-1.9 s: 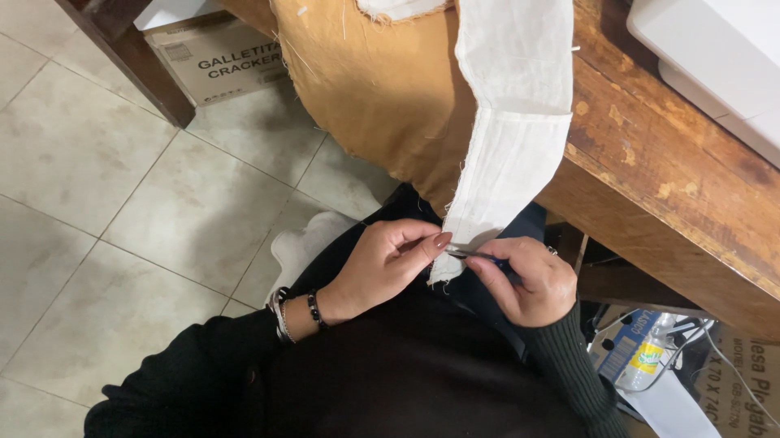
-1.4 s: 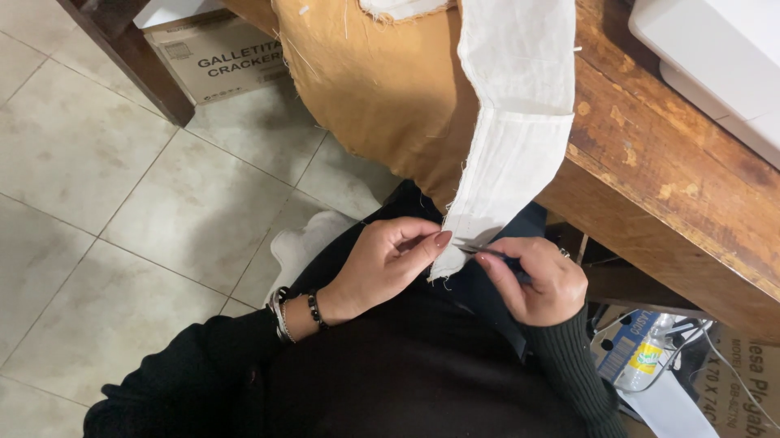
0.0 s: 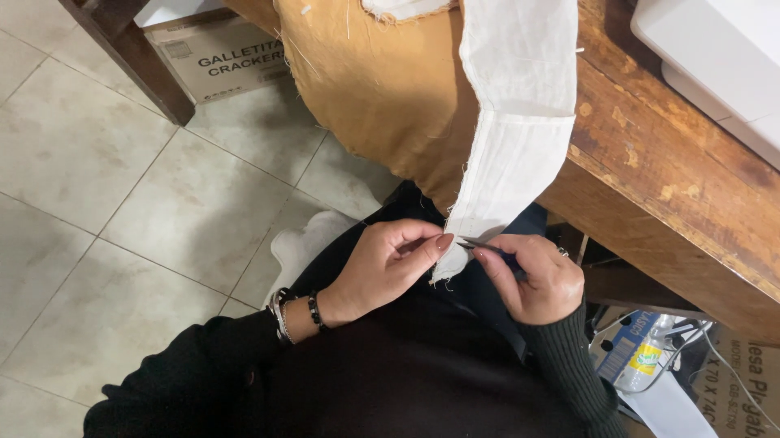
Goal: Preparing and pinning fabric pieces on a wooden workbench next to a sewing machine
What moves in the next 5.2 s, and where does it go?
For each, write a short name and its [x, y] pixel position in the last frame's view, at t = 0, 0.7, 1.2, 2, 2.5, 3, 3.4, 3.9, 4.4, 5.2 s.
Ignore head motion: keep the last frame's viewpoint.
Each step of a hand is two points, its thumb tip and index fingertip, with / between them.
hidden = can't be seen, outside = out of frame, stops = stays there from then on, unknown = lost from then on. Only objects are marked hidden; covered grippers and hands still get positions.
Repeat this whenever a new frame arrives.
right hand: [478, 250]/[486, 244] [462, 253]/[470, 243] [465, 253]/[472, 250] [481, 248]/[489, 244] [472, 250]/[481, 244] [472, 252]/[480, 245] [471, 253]/[480, 245] [474, 254]/[483, 248] [470, 256]/[479, 251] [468, 255]/[478, 253]

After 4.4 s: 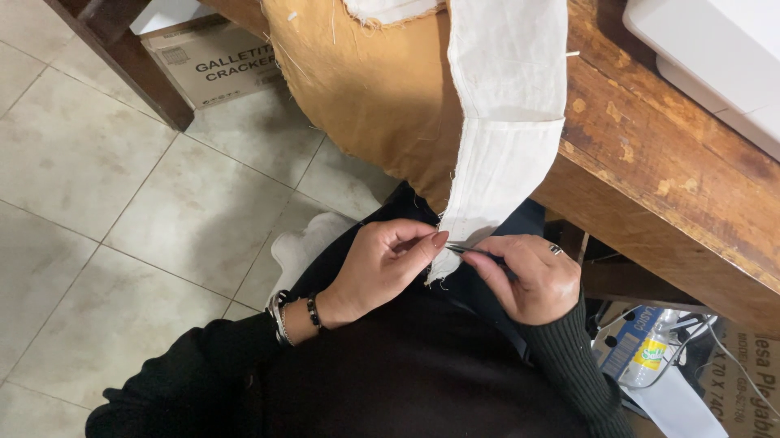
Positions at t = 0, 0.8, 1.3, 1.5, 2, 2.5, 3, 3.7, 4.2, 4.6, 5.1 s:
small dark thread snips: [477, 252] [476, 253] [477, 254] [475, 253] [468, 321] [486, 247] stops
right hand: [467, 255]/[475, 250] [464, 255]/[474, 252] [469, 257]/[477, 253] [465, 256]/[474, 250] [452, 330]/[461, 310] [475, 251]/[482, 243] [470, 249]/[478, 243] stops

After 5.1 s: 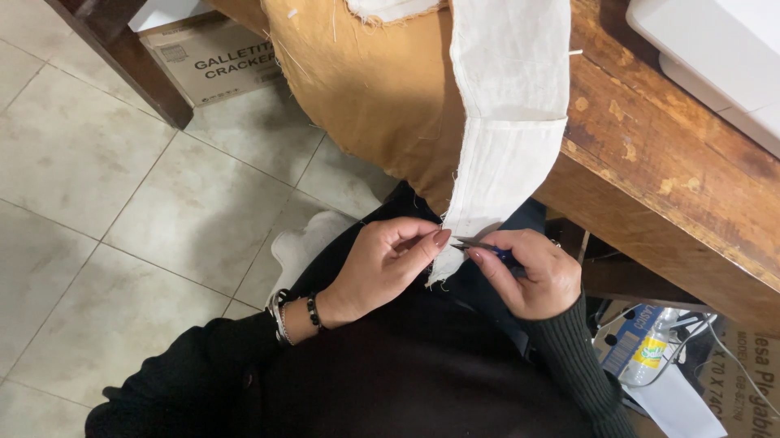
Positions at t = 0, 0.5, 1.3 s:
small dark thread snips: [483, 246] [482, 250] [489, 268]
right hand: [471, 251]/[479, 245] [472, 255]/[480, 247] [480, 272]/[484, 263]

